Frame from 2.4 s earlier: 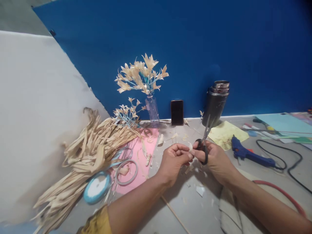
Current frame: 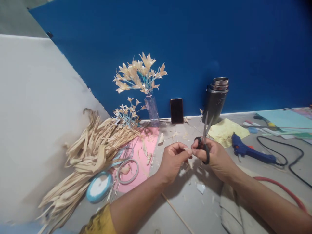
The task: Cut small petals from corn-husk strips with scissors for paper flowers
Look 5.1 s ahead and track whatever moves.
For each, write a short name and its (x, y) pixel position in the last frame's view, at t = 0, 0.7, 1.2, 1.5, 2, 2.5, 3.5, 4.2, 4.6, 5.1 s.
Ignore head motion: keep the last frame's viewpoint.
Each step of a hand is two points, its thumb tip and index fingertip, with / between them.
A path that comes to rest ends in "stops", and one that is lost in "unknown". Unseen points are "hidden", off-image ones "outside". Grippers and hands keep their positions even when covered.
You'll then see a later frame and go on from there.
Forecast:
black-handled scissors: (204, 138) (210, 137) (205, 140) (207, 136) (209, 135) (204, 137) (209, 139) (205, 139) (219, 126) (228, 119)
small corn-husk petal: (190, 151) (193, 152) (191, 152) (187, 150) (191, 151) (193, 152) (194, 156) (194, 154) (188, 142) (188, 126)
left hand: (193, 151)/(190, 154) (195, 153)/(191, 155) (194, 153)/(192, 155) (188, 146)/(185, 149) (192, 149)/(189, 153) (192, 150)/(190, 153) (191, 155)/(194, 157) (195, 155)/(192, 157) (190, 143)/(185, 146) (189, 123)/(187, 123)
right hand: (192, 153)/(194, 148) (197, 153)/(197, 149) (193, 155)/(195, 149) (194, 150)/(195, 145) (197, 150)/(197, 148) (192, 153)/(195, 148) (196, 158)/(200, 152) (193, 155)/(196, 150) (208, 138)/(209, 137) (214, 126)/(216, 128)

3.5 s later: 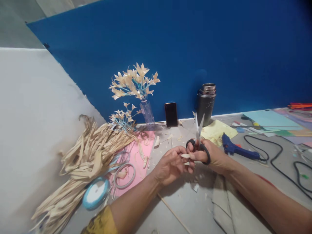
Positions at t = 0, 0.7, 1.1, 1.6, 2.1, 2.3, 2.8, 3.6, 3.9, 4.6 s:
black-handled scissors: (198, 140) (195, 140) (207, 127) (215, 121) (213, 125) (212, 124) (207, 128) (198, 134) (191, 143) (192, 145)
small corn-husk petal: (185, 156) (186, 154) (181, 143) (182, 128) hidden hidden hidden hidden hidden hidden
left hand: (182, 155)/(186, 156) (187, 155)/(184, 157) (183, 144)/(179, 147) (183, 125)/(181, 125) unknown
right hand: (187, 158)/(191, 152) (185, 155)/(188, 150) (197, 139)/(199, 137) (204, 127)/(206, 129) (202, 129)/(203, 131) (202, 130)/(203, 131) (198, 135)/(199, 135) (191, 145)/(192, 143) (186, 156)/(186, 152) (185, 160)/(187, 156)

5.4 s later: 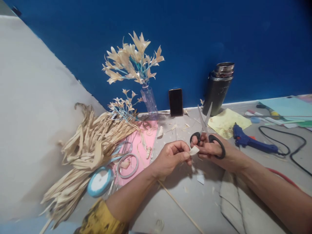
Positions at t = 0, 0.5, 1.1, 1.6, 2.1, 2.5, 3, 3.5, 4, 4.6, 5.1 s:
black-handled scissors: (205, 133) (204, 135) (203, 135) (203, 134) (210, 131) (204, 135) (188, 154) (189, 155) (189, 155) (191, 144) (188, 148)
small corn-husk piece: (194, 151) (196, 154) (194, 150) (193, 152) (192, 145) (186, 146) (172, 139) (172, 140) (171, 139) (177, 137) (180, 136)
left hand: (194, 155)/(189, 156) (195, 158)/(190, 159) (193, 154)/(189, 156) (194, 154)/(190, 157) (180, 139)/(188, 147) (182, 143)/(180, 145) (169, 138)/(167, 139) (170, 138)/(167, 139) (169, 137)/(166, 138) (173, 138)/(169, 137) (182, 143)/(177, 145)
right hand: (198, 149)/(194, 146) (198, 149)/(196, 148) (193, 152)/(193, 147) (191, 153)/(191, 147) (197, 142)/(196, 140) (189, 146)/(192, 144) (186, 168)/(188, 172) (186, 165)/(198, 174) (187, 166)/(202, 172) (184, 157)/(191, 163) (182, 153)/(186, 167)

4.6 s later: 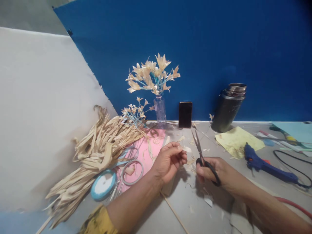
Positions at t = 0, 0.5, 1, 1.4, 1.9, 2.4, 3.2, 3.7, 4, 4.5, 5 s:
black-handled scissors: (202, 159) (198, 162) (197, 165) (195, 165) (196, 165) (196, 165) (197, 166) (205, 157) (217, 151) (216, 153) (212, 156)
small corn-husk piece: (187, 150) (191, 149) (188, 148) (187, 147) (187, 147) (187, 147) (185, 148) (186, 149) (200, 162) (201, 167) (191, 158)
left hand: (184, 149)/(179, 148) (193, 156)/(187, 157) (192, 155)/(186, 158) (193, 155)/(187, 157) (192, 156)/(186, 157) (193, 155)/(186, 158) (187, 154)/(182, 157) (187, 157)/(182, 155) (198, 169)/(193, 166) (203, 170)/(196, 171) (188, 158)/(183, 159)
right hand: (194, 170)/(201, 179) (193, 166)/(195, 182) (192, 171)/(196, 188) (192, 173)/(198, 187) (193, 172)/(198, 186) (194, 174)/(197, 185) (191, 174)/(204, 190) (195, 166)/(204, 178) (201, 162)/(201, 159) (202, 166)/(204, 162) (200, 171)/(202, 168)

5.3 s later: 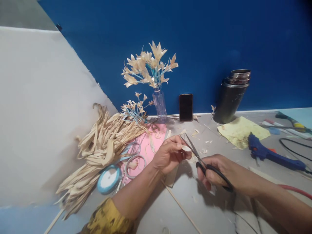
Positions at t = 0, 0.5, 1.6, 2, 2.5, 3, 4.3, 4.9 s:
right hand: (200, 177)/(203, 183) (198, 176)/(210, 185) (202, 175)/(214, 183) (200, 174)/(217, 181) (198, 172)/(217, 181) (200, 172)/(214, 181) (203, 178)/(221, 187) (201, 177)/(223, 187)

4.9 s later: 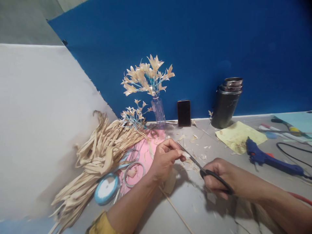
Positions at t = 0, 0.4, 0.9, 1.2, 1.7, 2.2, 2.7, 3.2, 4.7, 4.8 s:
black-handled scissors: (202, 170) (210, 149) (215, 148) (200, 162) (200, 167) (201, 167) (201, 166) (209, 148) (221, 149) (209, 155)
small corn-husk piece: (185, 154) (190, 153) (196, 157) (190, 159) (185, 155) (184, 153) (185, 151) (198, 163) (201, 164) (196, 159)
left hand: (184, 152)/(178, 153) (187, 153)/(183, 154) (198, 161)/(194, 161) (189, 158)/(185, 159) (185, 157)/(185, 155) (183, 158)/(184, 156) (186, 151)/(183, 155) (202, 166)/(195, 168) (203, 164)/(198, 168) (197, 159)/(193, 163)
right hand: (200, 184)/(222, 194) (197, 162)/(200, 161) (197, 159)/(202, 156) (192, 174)/(201, 178) (198, 179)/(211, 186) (198, 178)/(214, 187) (194, 176)/(214, 186) (198, 162)/(199, 158) (210, 164)/(209, 163) (205, 172)/(206, 173)

